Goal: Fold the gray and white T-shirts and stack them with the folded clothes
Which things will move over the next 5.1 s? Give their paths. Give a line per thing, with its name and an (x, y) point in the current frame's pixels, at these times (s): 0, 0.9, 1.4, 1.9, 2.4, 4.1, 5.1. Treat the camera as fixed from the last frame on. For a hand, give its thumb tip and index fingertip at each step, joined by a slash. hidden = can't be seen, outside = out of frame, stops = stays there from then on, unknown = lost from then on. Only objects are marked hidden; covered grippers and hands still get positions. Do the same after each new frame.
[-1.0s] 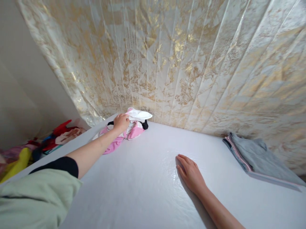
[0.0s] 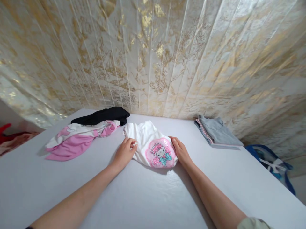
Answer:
white T-shirt with pink cartoon print: (151, 146) (149, 147) (147, 144) (146, 148) (158, 155) (139, 197) (170, 155)
left hand: (136, 144)/(136, 144) (155, 170)/(160, 155) (143, 147)/(146, 149) (138, 142)/(140, 144) (155, 167)/(156, 166) (118, 168)/(126, 162) (141, 166)/(149, 155)
right hand: (173, 139)/(168, 138) (167, 147)/(170, 150) (170, 145)/(167, 143) (156, 158)/(156, 166) (181, 135)/(180, 140) unknown

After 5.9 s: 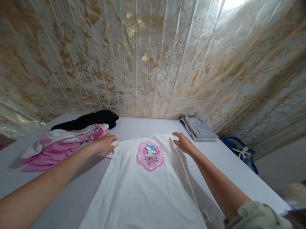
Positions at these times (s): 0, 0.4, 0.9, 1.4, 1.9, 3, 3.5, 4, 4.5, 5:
white T-shirt with pink cartoon print: (147, 178) (143, 173) (143, 180) (139, 169) (141, 170) (140, 168) stops
left hand: (114, 146)/(116, 142) (109, 153)/(108, 152) (119, 151)/(118, 152) (123, 126)/(126, 119) (140, 148)/(139, 140) (140, 148)/(139, 140) (140, 148)/(139, 140) (141, 147)/(139, 140) (137, 137)/(136, 132) (149, 156)/(147, 144)
right hand: (175, 141)/(172, 136) (178, 141)/(175, 141) (178, 152)/(175, 152) (176, 131)/(175, 126) (169, 134)/(167, 133) (168, 131)/(169, 132) (171, 129)/(171, 129) (147, 144)/(148, 137) (149, 139)/(148, 133) (151, 139)/(149, 133)

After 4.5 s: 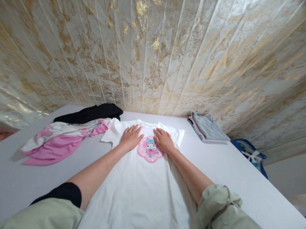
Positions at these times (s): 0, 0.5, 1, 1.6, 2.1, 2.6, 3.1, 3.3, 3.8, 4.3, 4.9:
white T-shirt with pink cartoon print: (145, 170) (145, 170) (145, 170) (145, 170) (145, 170) (147, 174) (148, 172) (148, 172) (148, 174) (147, 176) (146, 171)
left hand: (142, 135)/(141, 128) (155, 156)/(152, 142) (155, 153)/(152, 140) (161, 160)/(157, 144) (163, 163)/(160, 146) (162, 163)/(162, 150) unknown
right hand: (154, 137)/(154, 130) (157, 137)/(154, 130) (157, 135)/(154, 129) (161, 132)/(157, 128) (169, 128)/(165, 125) (180, 129)/(180, 127) (179, 133)/(178, 133) (180, 133)/(178, 132) (182, 130)/(184, 131) (187, 136)/(187, 130) (155, 140)/(152, 134)

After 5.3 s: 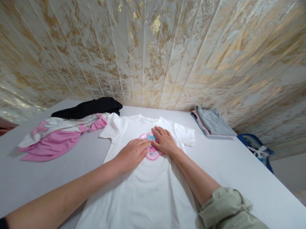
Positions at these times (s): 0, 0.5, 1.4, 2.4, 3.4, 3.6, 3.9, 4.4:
left hand: (149, 151)/(153, 145) (149, 147)/(148, 136) (145, 156)/(145, 140) (148, 158)/(150, 145) (142, 148)/(143, 138) (142, 149)/(144, 140) (145, 155)/(148, 155) (148, 162)/(150, 161)
right hand: (150, 142)/(152, 130) (157, 142)/(158, 130) (167, 144)/(161, 143) (155, 154)/(152, 143) (148, 166)/(144, 149) (157, 158)/(151, 148) (159, 158)/(152, 154) (159, 158)/(153, 157)

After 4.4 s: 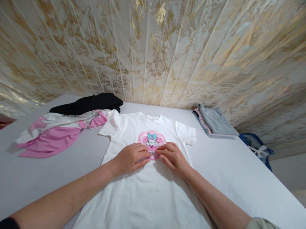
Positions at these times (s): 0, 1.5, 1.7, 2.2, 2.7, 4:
left hand: (149, 160)/(151, 159) (147, 156)/(151, 153) (149, 159)/(152, 157) (147, 156)/(148, 140) (149, 161)/(152, 146) (143, 145)/(142, 134)
right hand: (161, 157)/(154, 155) (160, 155)/(155, 153) (159, 157)/(154, 156) (158, 155)/(155, 143) (160, 153)/(158, 140) (151, 153)/(146, 141)

